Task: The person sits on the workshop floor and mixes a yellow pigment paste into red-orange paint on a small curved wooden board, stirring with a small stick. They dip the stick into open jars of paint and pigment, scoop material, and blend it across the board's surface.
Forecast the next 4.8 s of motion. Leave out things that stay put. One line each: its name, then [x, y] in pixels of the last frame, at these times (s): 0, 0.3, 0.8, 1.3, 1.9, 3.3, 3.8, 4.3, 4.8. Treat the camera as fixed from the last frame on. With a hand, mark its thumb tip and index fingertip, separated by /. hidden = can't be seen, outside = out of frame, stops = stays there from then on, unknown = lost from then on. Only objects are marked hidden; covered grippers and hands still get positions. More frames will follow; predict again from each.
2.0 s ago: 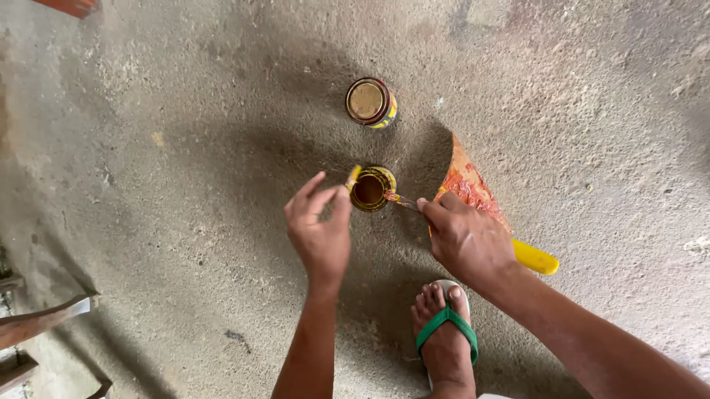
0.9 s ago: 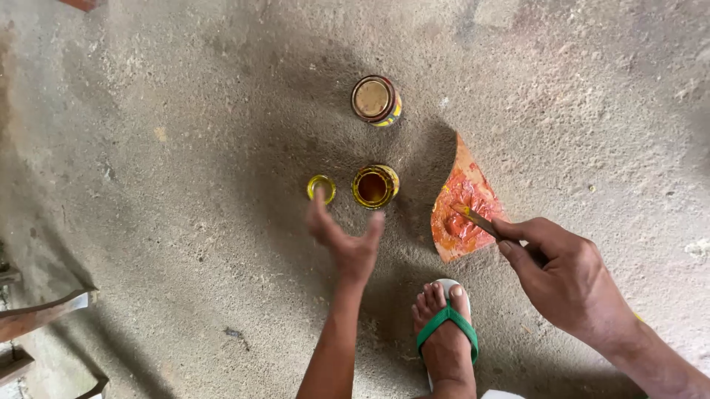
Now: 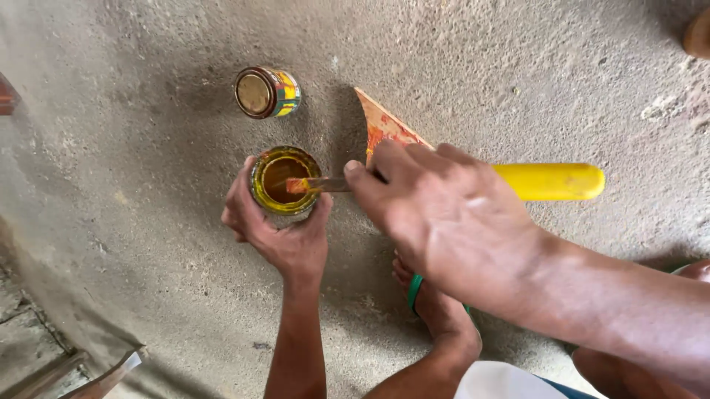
small tin of yellow pigment: [285, 183] [303, 189] [295, 183] [301, 182] [307, 183] [307, 192] [291, 200] [290, 197] [250, 185]
yellow-handled metal mixing stick: [538, 182] [510, 181] [486, 168] [501, 171] [501, 180] [530, 193] [512, 221] [486, 223] [537, 232]
left hand: [328, 184]/[249, 165] [344, 190]/[268, 169] [353, 191]/[272, 168] [353, 189]/[262, 164] [352, 186]/[273, 166] [362, 190]/[286, 165] [363, 189]/[291, 166] [365, 191]/[298, 164] [311, 170]/[261, 172]
right hand: [403, 227]/[363, 172] [366, 205]/[368, 193] [355, 195]/[369, 186] [369, 204]/[370, 185] [365, 200]/[374, 189] [386, 207]/[374, 188] [382, 209]/[369, 192] [371, 210]/[366, 196] [419, 220]/[414, 209]

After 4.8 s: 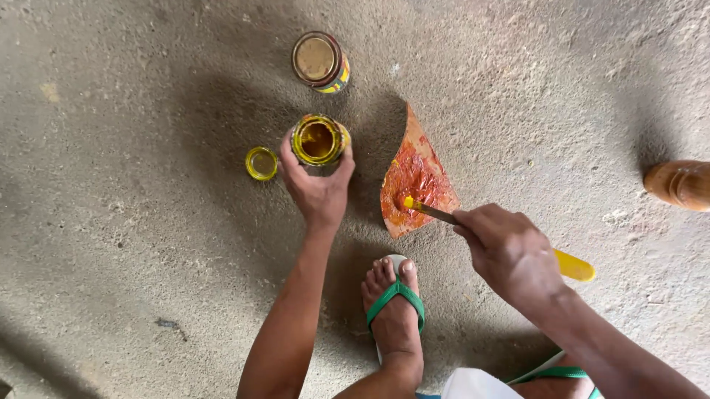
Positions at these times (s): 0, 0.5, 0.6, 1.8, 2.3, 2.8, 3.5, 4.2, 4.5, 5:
round tin lid with yellow underside: [261, 164] [261, 164] [261, 164] [318, 137] stops
yellow-handled metal mixing stick: [572, 266] [565, 277] [579, 282] [575, 293] [574, 294] [572, 286] [574, 259] [615, 280] [633, 287] [668, 309]
curved wooden mixing board: [415, 183] [415, 183] [415, 183] [415, 183] [415, 183] [415, 183] [417, 183] [434, 176] [443, 181] [435, 205]
left hand: [351, 150]/[295, 132] [345, 154]/[287, 131] [334, 170]/[266, 146] [330, 162]/[298, 132] [353, 142]/[284, 85] [356, 148]/[302, 94] [434, 247]/[377, 201] [397, 165]/[430, 161] [408, 165]/[451, 161] [382, 193]/[442, 179]
right hand: [458, 230]/[455, 218] [466, 235]/[460, 226] [467, 234]/[462, 223] [464, 249]/[466, 236] [464, 244]/[467, 234] [466, 241]/[470, 233] [478, 223]/[465, 212] [507, 230]/[499, 217] [517, 234]/[509, 222] [536, 260]/[521, 226]

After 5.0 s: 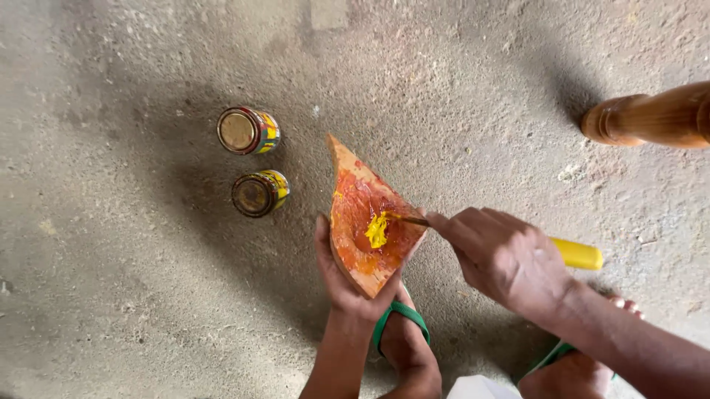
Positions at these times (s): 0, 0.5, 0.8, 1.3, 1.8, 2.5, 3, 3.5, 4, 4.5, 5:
yellow-handled metal mixing stick: [576, 254] [570, 282] [586, 260] [600, 248] [562, 306] [543, 289] [571, 259] [579, 242] [580, 243] [601, 243] [596, 231]
curved wooden mixing board: [371, 219] [351, 228] [356, 231] [357, 238] [346, 236] [348, 236] [357, 241] stops
left hand: [315, 224]/[365, 195] [298, 243]/[348, 205] [301, 245]/[358, 199] [298, 250]/[357, 201] [287, 255]/[344, 202] [291, 260]/[341, 215] [294, 257]/[359, 207] [292, 257]/[352, 207] [292, 260]/[353, 206] [291, 262]/[342, 215] [290, 264]/[348, 210]
right hand: [460, 243]/[433, 217] [460, 288]/[422, 256] [475, 285]/[425, 254] [480, 271]/[430, 233] [446, 291]/[420, 260] [435, 297]/[409, 260] [460, 294]/[419, 256] [470, 297]/[420, 260] [475, 305]/[418, 263] [482, 298]/[430, 258] [477, 292]/[420, 255]

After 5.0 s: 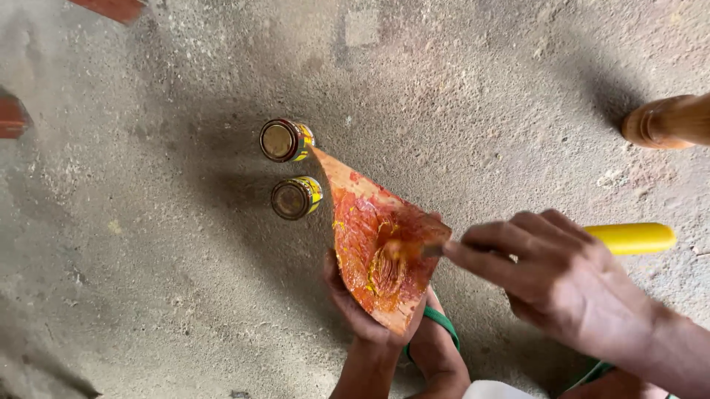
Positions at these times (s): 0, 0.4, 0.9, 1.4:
yellow-handled metal mixing stick: [629, 238] [590, 339] [590, 275] [603, 293]
right hand: [504, 298]/[444, 257] [480, 323]/[443, 283] [495, 314]/[439, 274] [502, 337]/[443, 295]

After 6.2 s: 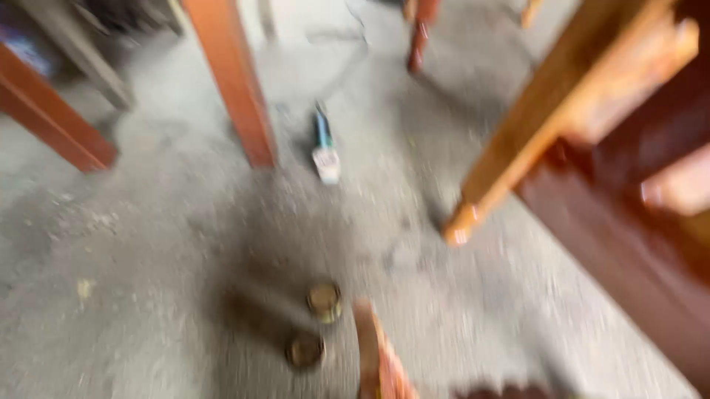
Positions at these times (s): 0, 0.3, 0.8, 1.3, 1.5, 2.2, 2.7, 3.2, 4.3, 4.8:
left hand: [343, 383]/[367, 354] [342, 369]/[378, 344] unknown
right hand: outside/[418, 368] outside/[463, 352] outside/[465, 379] outside/[459, 383] outside/[459, 389] outside outside/[445, 396] outside/[451, 389] outside outside

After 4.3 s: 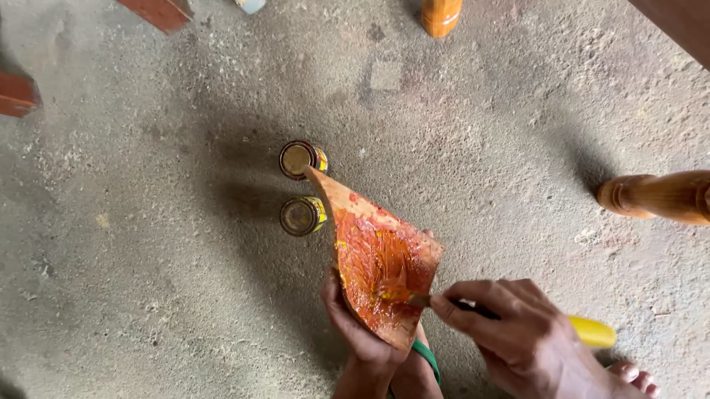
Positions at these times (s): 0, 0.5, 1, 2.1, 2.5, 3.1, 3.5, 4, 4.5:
yellow-handled metal mixing stick: [591, 331] [589, 333] [435, 315] [630, 326] [663, 332] [666, 255] [618, 320] [596, 324] [589, 305]
curved wooden mixing board: [383, 260] [383, 260] [386, 269] [373, 259] [361, 265] [376, 269] [373, 268] [373, 262] [375, 268]
left hand: [329, 274]/[374, 234] [332, 278]/[373, 242] [328, 278]/[379, 240] [337, 291]/[364, 257] [344, 297]/[375, 262] [329, 285]/[376, 251] [337, 325]/[367, 285] [319, 300]/[373, 253] [320, 280]/[374, 237]
right hand: [480, 327]/[441, 295] [485, 331]/[439, 301] [484, 321]/[442, 294] [501, 323]/[450, 278] [491, 329]/[453, 267] [497, 295]/[464, 247] [491, 302]/[459, 259] [474, 312]/[443, 273] [484, 332]/[444, 295]

